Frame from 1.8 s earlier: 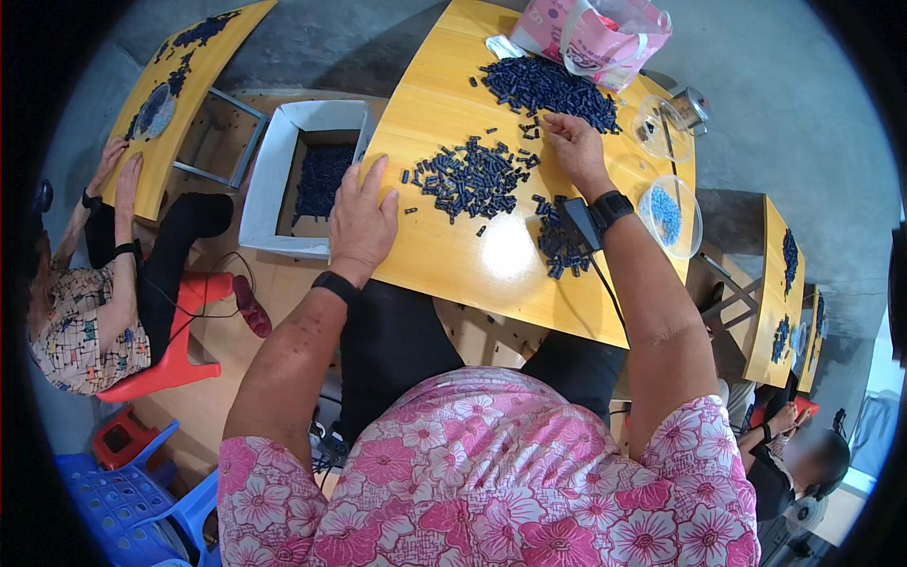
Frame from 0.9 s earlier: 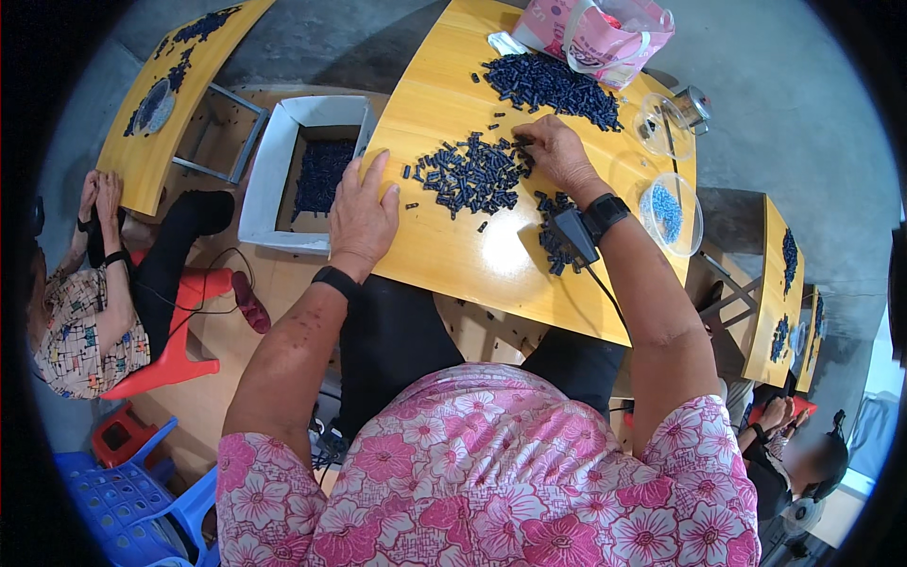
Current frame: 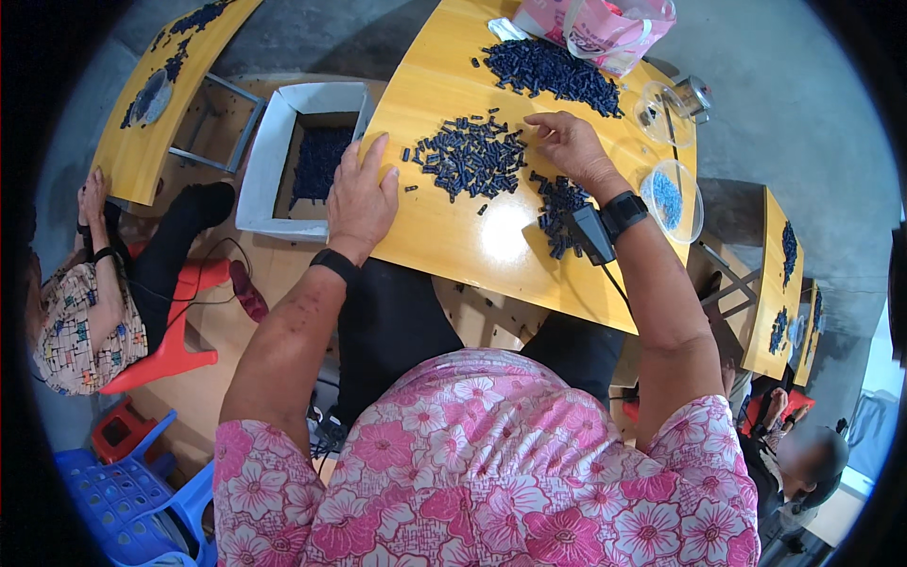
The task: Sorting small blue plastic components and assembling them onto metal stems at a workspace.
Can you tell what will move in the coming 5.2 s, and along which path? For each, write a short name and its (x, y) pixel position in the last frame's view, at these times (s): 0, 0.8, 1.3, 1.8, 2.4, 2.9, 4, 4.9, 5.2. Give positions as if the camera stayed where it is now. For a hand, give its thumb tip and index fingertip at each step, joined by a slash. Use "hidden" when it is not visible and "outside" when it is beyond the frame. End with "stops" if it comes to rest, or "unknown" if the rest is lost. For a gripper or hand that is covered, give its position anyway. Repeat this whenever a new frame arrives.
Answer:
right hand: (542, 150)/(529, 119) (532, 170)/(532, 166) (529, 160)/(526, 149) (524, 100)/(507, 82) (525, 106)/(513, 89) (528, 106)/(519, 99) (518, 129)/(506, 111) (616, 227)/(615, 203) (597, 174)/(613, 150)

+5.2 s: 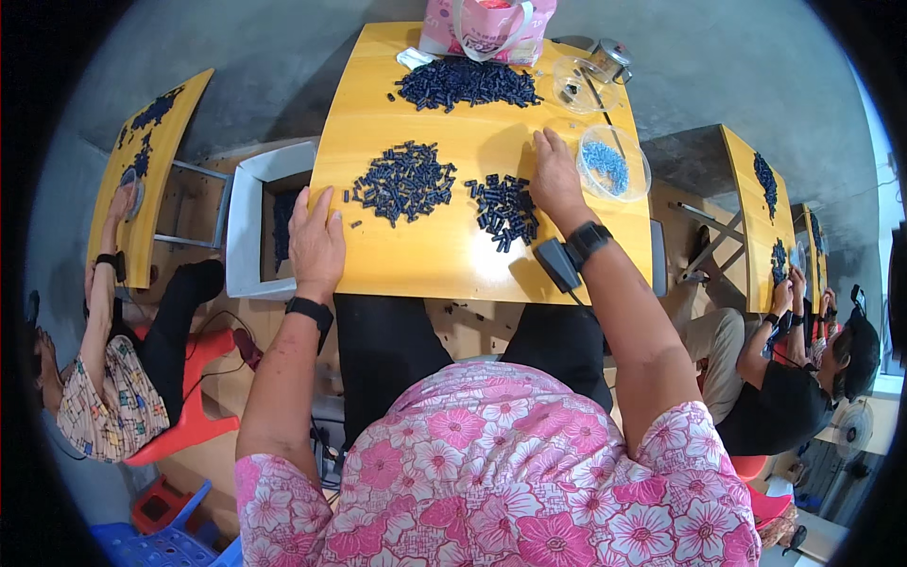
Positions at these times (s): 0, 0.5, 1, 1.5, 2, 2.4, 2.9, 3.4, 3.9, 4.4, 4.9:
small dark blue plastic cap: hidden hidden hidden hidden (562, 347) (546, 357) (526, 349) (521, 342) (514, 338) (499, 325) (497, 322)
left hand: (334, 216)/(327, 190) (334, 217)/(327, 189) (333, 217)/(324, 191) (358, 225)/(327, 196) (379, 247)/(349, 210) (528, 356)/(533, 330) (515, 346)/(519, 333) (509, 341)/(513, 331) (509, 338)/(510, 328) (494, 330)/(496, 322) (492, 329)/(496, 321)
right hand: (533, 163)/(540, 135) (550, 165)/(548, 163) (551, 169)/(544, 160) (552, 280)/(548, 259) (564, 336)/(566, 311) (554, 352)/(556, 327) (536, 334)/(531, 319) (528, 337)/(521, 321) (518, 334)/(518, 320) (561, 279)/(560, 273) (538, 263)/(533, 256)

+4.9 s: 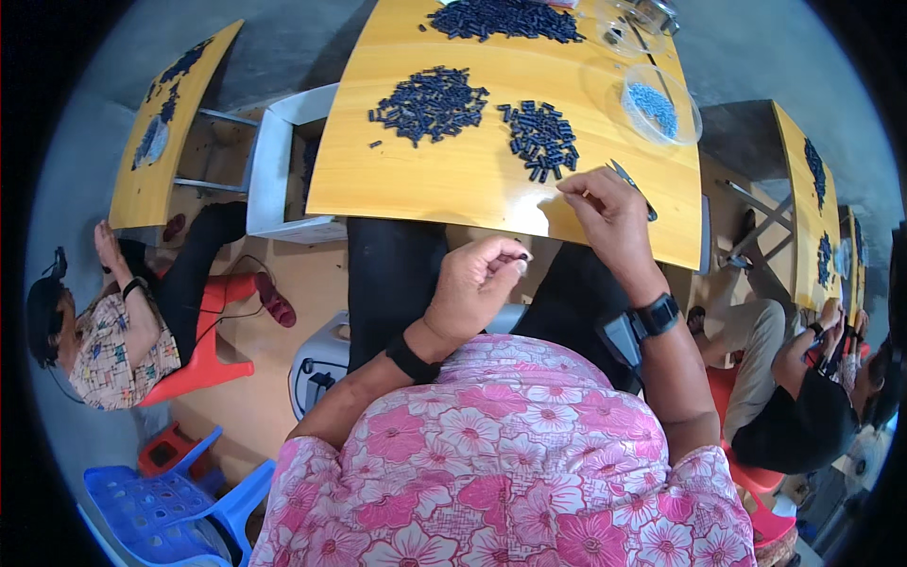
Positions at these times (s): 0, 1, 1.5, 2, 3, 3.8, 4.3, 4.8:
black thread snips: (633, 190) (633, 190) (633, 190) (633, 186) (669, 187) stops
right hand: (576, 198)/(570, 190) (686, 130)/(676, 117) (644, 128)/(655, 125) (637, 194)/(635, 170) (644, 151)/(658, 121) (632, 142)/(639, 116) (632, 137)/(640, 126) (634, 131)/(638, 127)

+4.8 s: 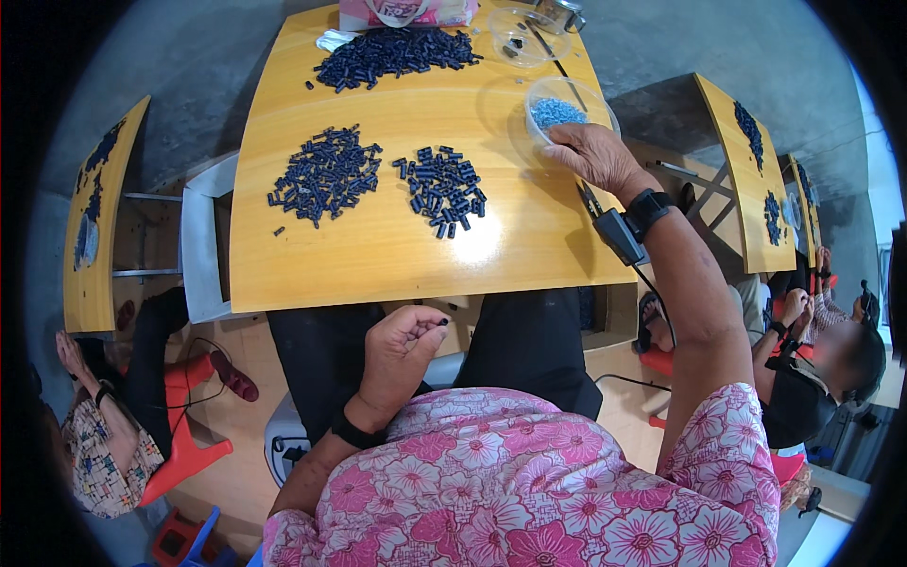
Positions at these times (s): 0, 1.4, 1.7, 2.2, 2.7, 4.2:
handful of tiny light blue parts: hidden (562, 108) (555, 128) (543, 159) (532, 190) (539, 190)
right hand: (545, 154)/(551, 144) (559, 113)/(575, 118) (519, 166)/(536, 170) (514, 178)/(528, 175) (526, 180)/(530, 174) (567, 198)/(562, 184)

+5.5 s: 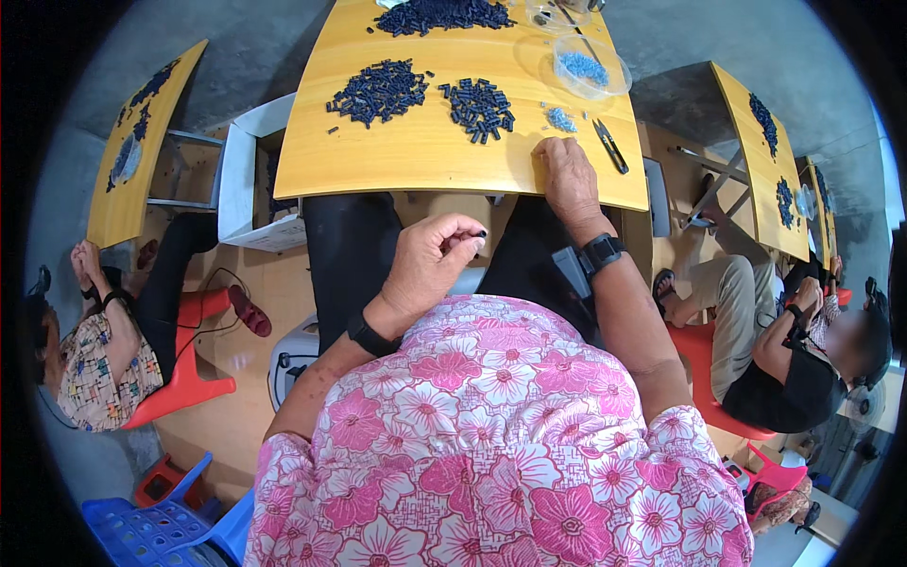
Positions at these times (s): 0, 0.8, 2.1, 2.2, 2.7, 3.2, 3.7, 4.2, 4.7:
small dark blue plastic cap: (480, 234) (480, 232) (474, 223) (475, 223) (474, 220) (471, 213) (464, 211) (456, 207) (450, 190)
left hand: (474, 244)/(477, 235) (476, 241)/(478, 232) (470, 236)/(472, 228) (472, 237)/(474, 228) (469, 232)/(475, 224) (466, 225)/(472, 218) (459, 220)/(468, 213) (453, 217)/(459, 209) (447, 202)/(453, 196)
right hand: (548, 158)/(544, 151) (565, 147)/(557, 136) (489, 204)/(485, 187) (488, 210)/(483, 191) (487, 219)/(476, 205) (483, 217)/(474, 199) (480, 217)/(469, 208) (471, 215)/(460, 207) (466, 195)/(456, 184)

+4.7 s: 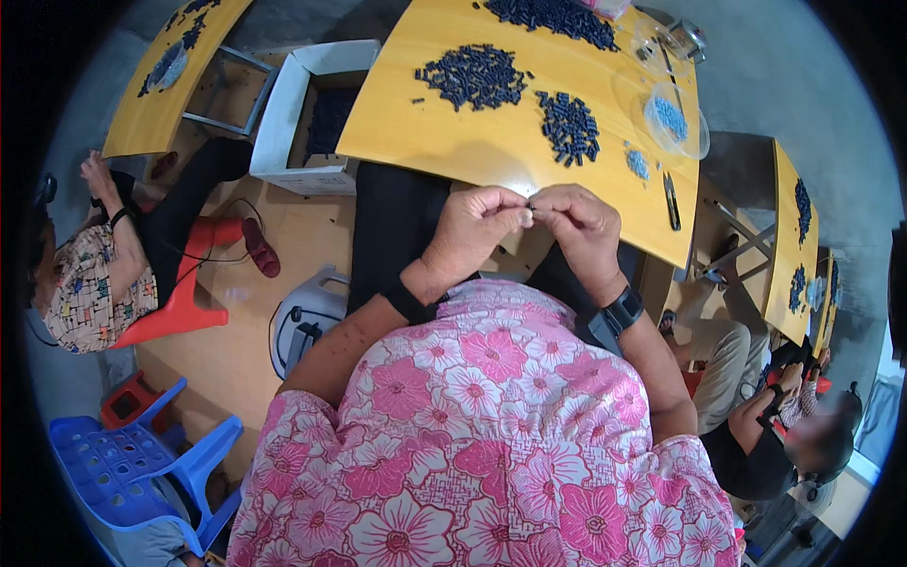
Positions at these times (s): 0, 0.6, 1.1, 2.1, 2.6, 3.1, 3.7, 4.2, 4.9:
small dark blue plastic cap: (529, 206) (499, 186) (496, 184) (498, 186) (489, 166) (506, 180) (505, 182) (514, 195) (514, 199)
small dark blue stem piece: hidden hidden hidden hidden (508, 171) (513, 193) (511, 188) (521, 190) (521, 195)
left hand: (523, 216)/(529, 211) (491, 196)/(497, 190) (491, 192)/(494, 186) (492, 196)/(498, 188) (485, 174)/(491, 168) (503, 189)/(508, 181) (503, 193)/(505, 183) (509, 206)/(512, 200) (509, 210)/(510, 204)
right hand: (542, 215)/(538, 202) (497, 126)/(490, 117) (485, 116)/(485, 118) (499, 144)/(504, 144) (520, 181)/(520, 151) (518, 196)/(518, 176) (516, 192)/(511, 191) (530, 191)/(523, 184) (530, 200)/(529, 185)

